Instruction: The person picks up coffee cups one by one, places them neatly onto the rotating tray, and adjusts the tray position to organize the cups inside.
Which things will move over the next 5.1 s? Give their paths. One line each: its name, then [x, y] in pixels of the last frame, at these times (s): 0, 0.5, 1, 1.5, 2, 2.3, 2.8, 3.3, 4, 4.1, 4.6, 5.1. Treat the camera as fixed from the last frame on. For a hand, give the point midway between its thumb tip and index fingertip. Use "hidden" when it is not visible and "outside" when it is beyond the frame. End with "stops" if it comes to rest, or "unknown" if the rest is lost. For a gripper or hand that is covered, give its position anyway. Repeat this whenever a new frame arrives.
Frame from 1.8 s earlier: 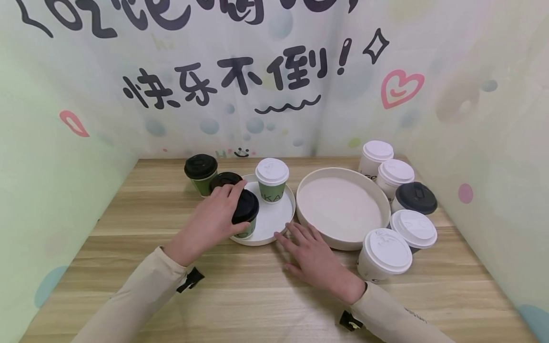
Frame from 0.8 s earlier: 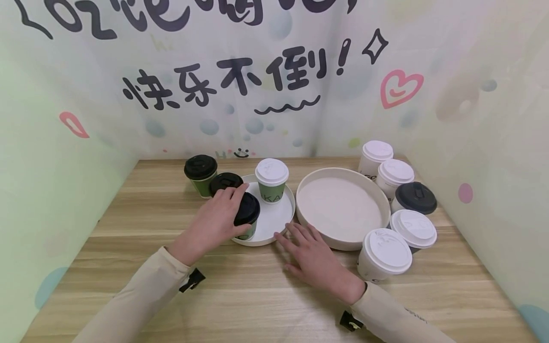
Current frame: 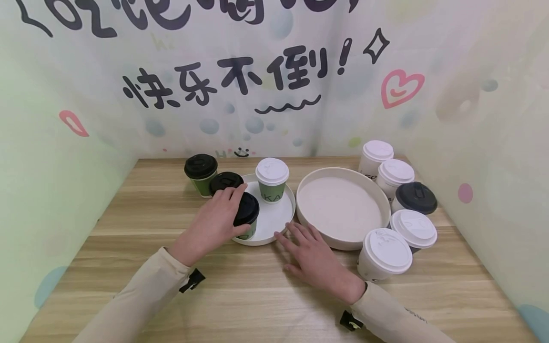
green cup with black lid: [245, 214] [245, 215] [238, 211] [234, 213] [228, 209] [225, 204] [224, 196] [224, 189] stops
green cup with white lid: [272, 180] [272, 180] [272, 180] [274, 181] [277, 185] [278, 191] [278, 198] [275, 203] stops
brown cup with black lid: [225, 182] [225, 182] [225, 182] [228, 182] [233, 179] [239, 179] [247, 176] [253, 175] stops
left hand: [247, 205] [246, 206] [272, 236] [271, 260] [257, 255] [264, 255] [263, 254] [251, 247] [214, 178] [210, 170] [205, 166] [204, 165]

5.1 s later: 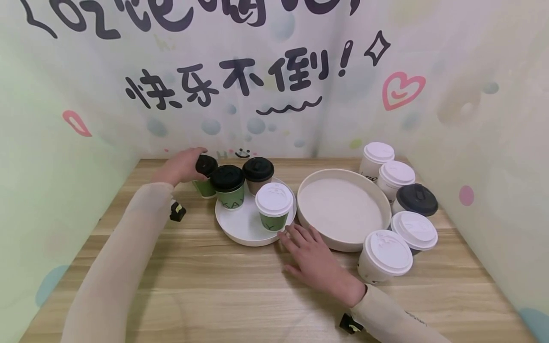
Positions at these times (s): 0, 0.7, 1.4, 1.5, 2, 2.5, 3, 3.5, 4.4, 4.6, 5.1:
green cup with black lid: [205, 176] [200, 176] [194, 183] [194, 184] [191, 193] [201, 201] [207, 203] [216, 209] [238, 207] [238, 207] [240, 211]
left hand: [206, 165] [200, 161] [196, 165] [195, 167] [195, 175] [206, 186] [211, 187] [221, 194] [241, 192] [241, 194] [243, 197]

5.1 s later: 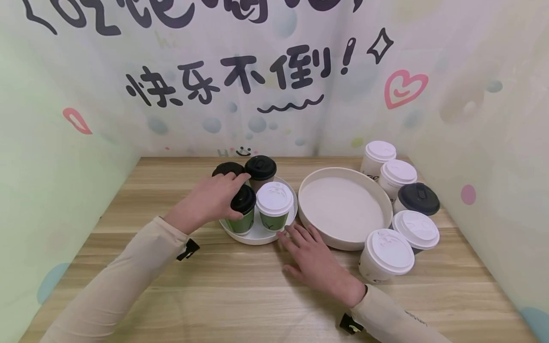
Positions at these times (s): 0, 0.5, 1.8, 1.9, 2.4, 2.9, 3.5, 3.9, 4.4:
left hand: [245, 196] [245, 197] [245, 200] [245, 200] [244, 201] [244, 202] [260, 204] [302, 244] [321, 248]

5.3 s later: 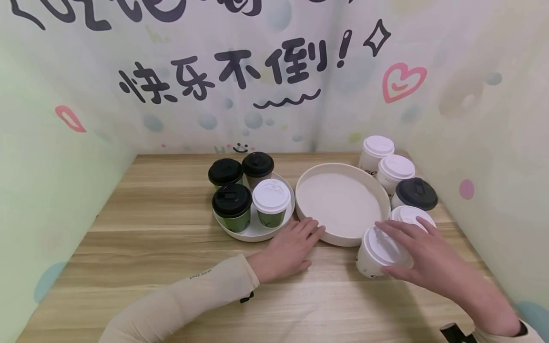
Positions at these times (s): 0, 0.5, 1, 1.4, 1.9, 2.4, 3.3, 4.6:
white cup with white lid: [381, 252] [380, 251] [384, 248] [385, 244] [385, 233] [380, 216] [365, 205] [355, 211]
right hand: [378, 247] [379, 247] [382, 243] [384, 239] [384, 228] [382, 212] [365, 199] [354, 207]

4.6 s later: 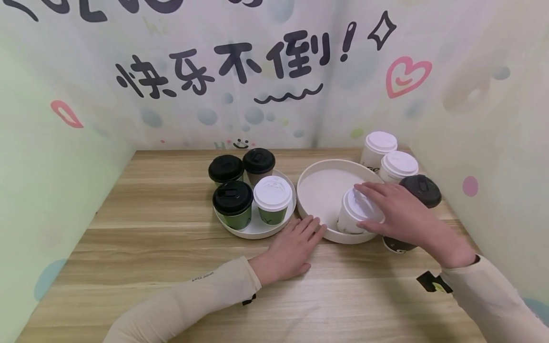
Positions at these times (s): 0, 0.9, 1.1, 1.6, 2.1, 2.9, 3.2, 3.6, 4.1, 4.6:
white cup with white lid: [359, 210] [357, 209] [358, 209] [355, 209] [349, 209] [342, 208] [335, 205] [333, 204] [326, 199] [320, 195]
right hand: [357, 205] [354, 205] [357, 204] [380, 213] [369, 243] [359, 246] [361, 247] [354, 247] [358, 247] [352, 247]

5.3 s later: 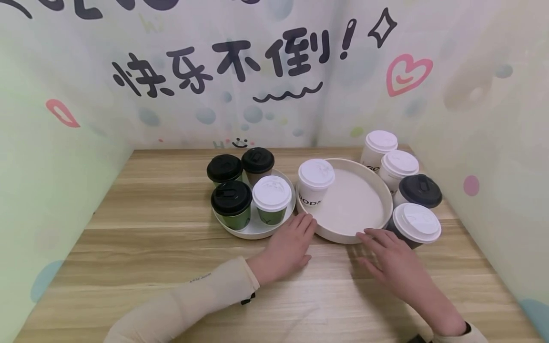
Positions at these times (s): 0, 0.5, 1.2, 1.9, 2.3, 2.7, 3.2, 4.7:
black cup with white lid: [413, 227] [413, 227] [407, 228] [409, 228] [409, 227] [412, 225] [415, 218] [376, 197]
left hand: [313, 240] [322, 246] [320, 244] unknown
right hand: [357, 247] [352, 247] [397, 217] [410, 216] [411, 216] [414, 213] [420, 205] [377, 186]

